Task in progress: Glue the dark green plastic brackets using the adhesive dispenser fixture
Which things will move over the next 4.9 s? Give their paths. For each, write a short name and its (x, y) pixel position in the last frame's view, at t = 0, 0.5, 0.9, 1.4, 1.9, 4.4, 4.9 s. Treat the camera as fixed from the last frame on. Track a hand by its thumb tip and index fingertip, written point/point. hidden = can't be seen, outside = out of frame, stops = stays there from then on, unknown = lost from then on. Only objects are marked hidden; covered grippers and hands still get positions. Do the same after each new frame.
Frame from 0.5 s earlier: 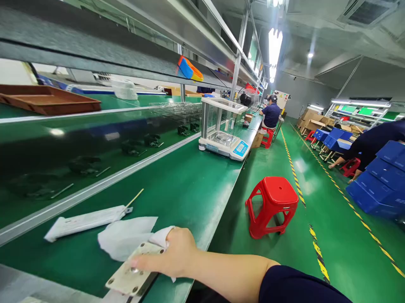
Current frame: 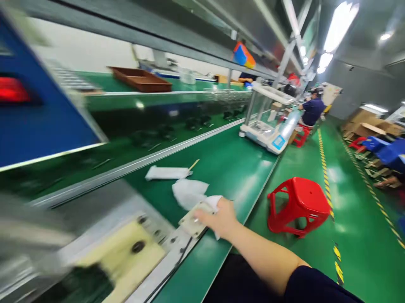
dark green plastic bracket: (85, 284) (85, 284) (85, 284) (85, 284) outside hidden hidden
white wiping cloth: (214, 206) (225, 204) (224, 204) (223, 205) (222, 206) (209, 206) (209, 210)
right hand: (190, 215)/(200, 213) (206, 210)/(217, 203) (206, 210)/(216, 201) (205, 212)/(215, 203) (202, 213)/(212, 204) (194, 213)/(197, 216) (196, 211)/(199, 214)

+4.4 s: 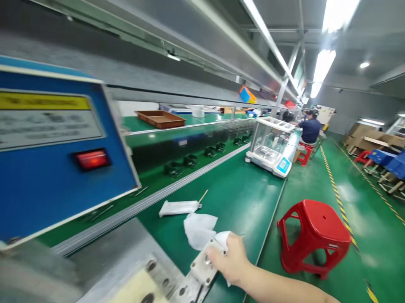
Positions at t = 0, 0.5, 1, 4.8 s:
white wiping cloth: (223, 242) (222, 246) (234, 241) (233, 240)
right hand: (207, 250)/(210, 254) (210, 248)/(212, 252) (219, 247)/(224, 240) (216, 249)/(224, 240)

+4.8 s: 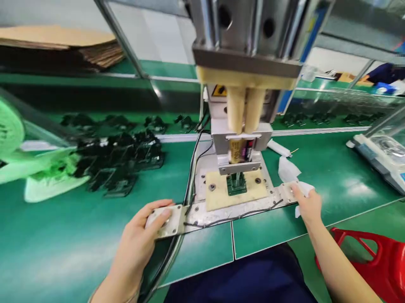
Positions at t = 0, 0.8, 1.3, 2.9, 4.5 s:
dark green plastic bracket: (237, 183) (237, 183) (237, 183) outside (234, 264)
white wiping cloth: (304, 192) (309, 194) (308, 196) (291, 267) outside
right hand: (292, 186)/(294, 188) (295, 188)/(300, 188) (293, 189)/(297, 189) outside/(275, 267) (259, 289)/outside

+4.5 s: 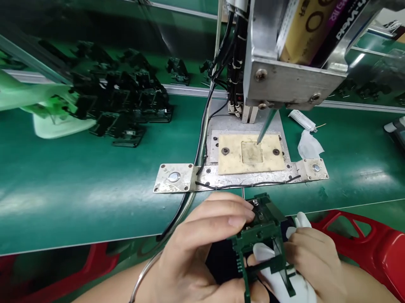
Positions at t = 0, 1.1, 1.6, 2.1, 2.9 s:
white wiping cloth: (288, 271) (326, 187) (324, 185) (327, 183) (327, 182)
right hand: (277, 258)/(282, 279) (319, 178)/(316, 181) (318, 176)/(311, 178) (320, 174)/(314, 173) (320, 171)/(317, 173)

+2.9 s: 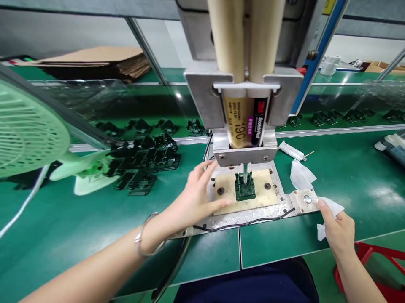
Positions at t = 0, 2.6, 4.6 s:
white wiping cloth: (330, 211) (323, 201) (326, 200)
left hand: (230, 198)/(218, 167) (180, 209)/(184, 208) (205, 204)/(193, 183)
right hand: (318, 200)/(318, 201) (308, 191)/(313, 203) (309, 192)/(315, 192)

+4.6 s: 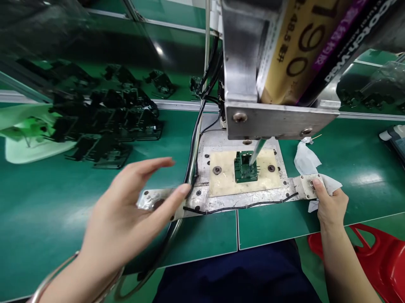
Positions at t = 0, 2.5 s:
left hand: (199, 186)/(182, 159) (250, 188)/(240, 169)

